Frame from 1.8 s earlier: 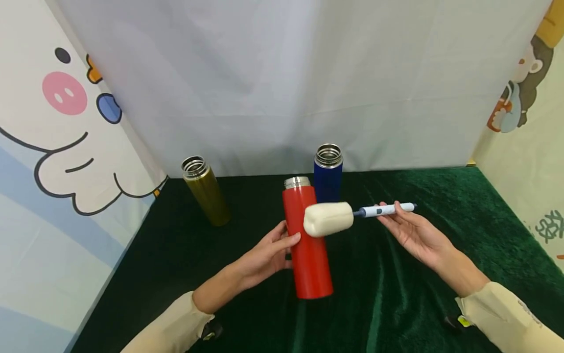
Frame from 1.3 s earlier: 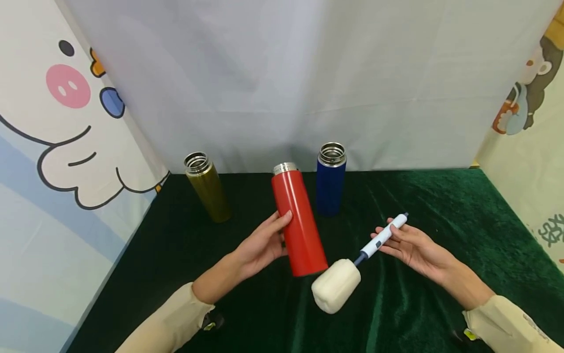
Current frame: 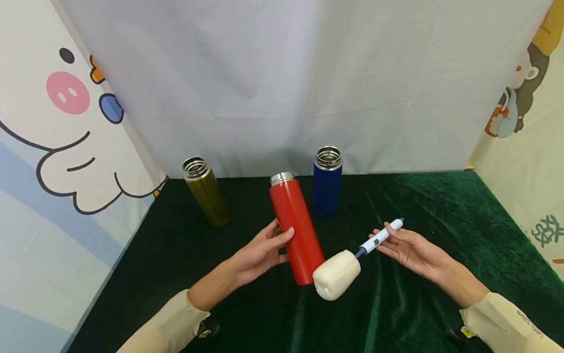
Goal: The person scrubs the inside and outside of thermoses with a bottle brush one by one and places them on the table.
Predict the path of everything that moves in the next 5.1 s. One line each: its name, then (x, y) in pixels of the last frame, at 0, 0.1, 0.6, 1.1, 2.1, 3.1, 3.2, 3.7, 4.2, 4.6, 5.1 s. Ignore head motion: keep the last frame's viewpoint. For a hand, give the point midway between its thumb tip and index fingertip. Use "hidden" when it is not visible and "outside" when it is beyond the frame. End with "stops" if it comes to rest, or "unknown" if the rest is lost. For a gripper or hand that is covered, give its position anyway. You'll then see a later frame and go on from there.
red thermos: (297, 229) (298, 232) (303, 246) (296, 227) (296, 231) (292, 224) (294, 225) (307, 253) (292, 220) (302, 235) (303, 236)
sponge bottle brush with light blue handle: (360, 254) (358, 252) (356, 209) (364, 259) (359, 257) (364, 255) (365, 256) (358, 206) (366, 243) (354, 235) (353, 223)
left hand: (290, 218) (291, 222) (297, 232) (290, 217) (289, 218) (284, 216) (285, 217) (300, 238) (283, 212) (294, 226) (296, 227)
right hand: (377, 224) (376, 222) (381, 203) (381, 226) (376, 222) (379, 224) (380, 224) (382, 197) (379, 216) (373, 208) (375, 206)

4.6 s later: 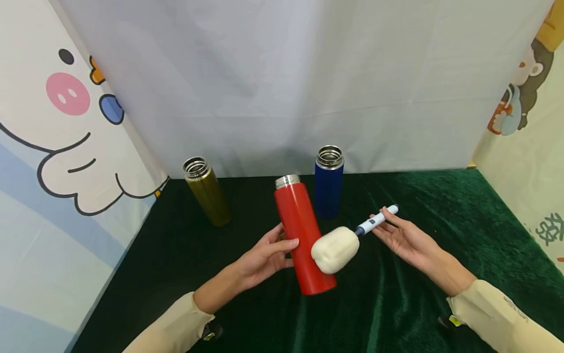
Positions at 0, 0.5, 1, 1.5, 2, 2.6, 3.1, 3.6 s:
red thermos: (304, 235) (305, 236) (296, 227) (290, 226) (292, 228) (291, 227) (277, 216) (256, 192)
sponge bottle brush with light blue handle: (356, 234) (355, 223) (358, 257) (365, 248) (368, 244) (364, 248) (372, 238) (399, 225)
left hand: (296, 225) (297, 227) (287, 217) (281, 215) (283, 217) (284, 217) (275, 211) (257, 191)
right hand: (375, 207) (377, 206) (377, 215) (387, 212) (389, 210) (386, 214) (396, 214) (423, 210)

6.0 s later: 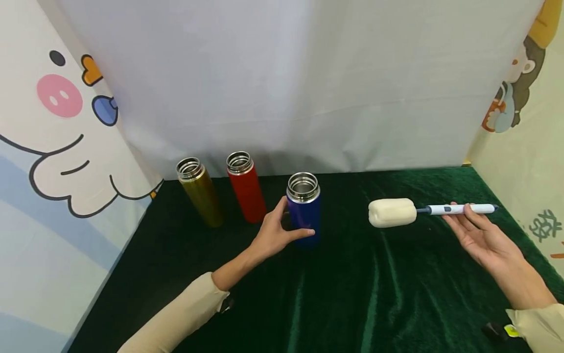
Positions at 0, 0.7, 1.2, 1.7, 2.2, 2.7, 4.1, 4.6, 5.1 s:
blue thermos: (304, 209) (302, 228) (303, 229) (303, 228) (302, 228) (306, 224) (313, 230) (309, 231) (308, 229)
sponge bottle brush with light blue handle: hidden (373, 165) (334, 151) (313, 166) (299, 201) (317, 198) hidden (376, 190) (362, 199)
left hand: (301, 210) (298, 225) (298, 224) (298, 224) (299, 225) (298, 229) (298, 235) stops

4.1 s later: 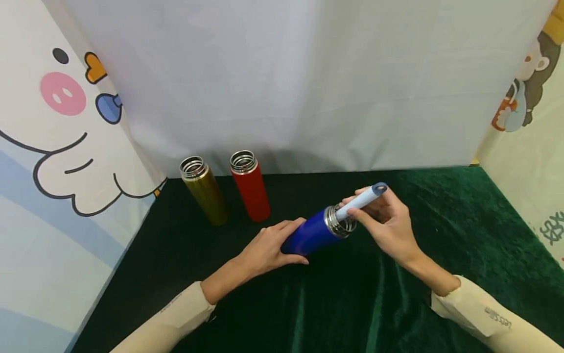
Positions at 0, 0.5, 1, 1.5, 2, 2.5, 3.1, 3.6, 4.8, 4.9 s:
sponge bottle brush with light blue handle: hidden (384, 191) (369, 200) (343, 222) (392, 202) (349, 224) (388, 199) (373, 206) (396, 199) (396, 198)

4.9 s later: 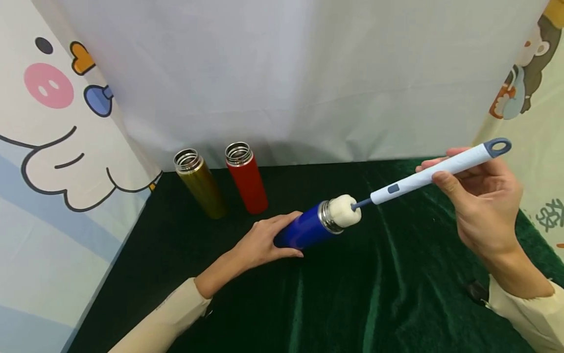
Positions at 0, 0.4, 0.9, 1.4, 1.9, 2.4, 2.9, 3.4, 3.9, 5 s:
sponge bottle brush with light blue handle: (394, 189) (375, 190) (368, 189) (366, 197) (354, 207) (350, 205) (338, 214) (338, 215) (340, 214) hidden
right hand: (425, 163) (401, 165) (390, 167) (390, 180) (372, 194) (371, 190) (344, 199) (350, 200) (353, 199) unknown

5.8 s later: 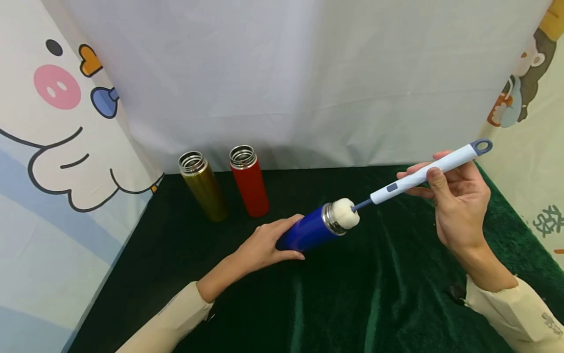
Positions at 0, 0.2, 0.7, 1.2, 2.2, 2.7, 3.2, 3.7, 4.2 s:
sponge bottle brush with light blue handle: (393, 188) (401, 185) (410, 181) (463, 146) (429, 187) (435, 169) (427, 173) (430, 185) (436, 190)
right hand: (418, 162) (428, 157) (434, 151) (496, 128) (449, 153) (461, 147) (456, 151) (456, 157) (456, 159)

